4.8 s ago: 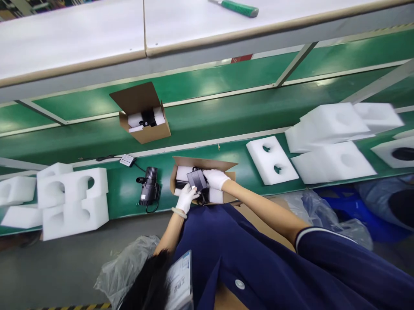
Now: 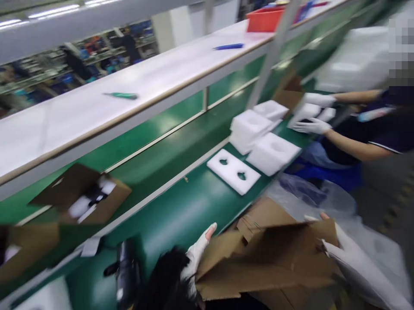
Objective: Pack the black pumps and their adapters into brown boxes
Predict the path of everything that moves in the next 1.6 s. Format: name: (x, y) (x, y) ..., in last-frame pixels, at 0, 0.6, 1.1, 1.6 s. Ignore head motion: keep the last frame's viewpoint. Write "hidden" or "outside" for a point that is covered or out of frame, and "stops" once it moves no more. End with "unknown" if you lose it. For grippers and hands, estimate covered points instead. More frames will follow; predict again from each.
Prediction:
empty brown cardboard box: hidden (143, 265) (153, 231) (155, 230)

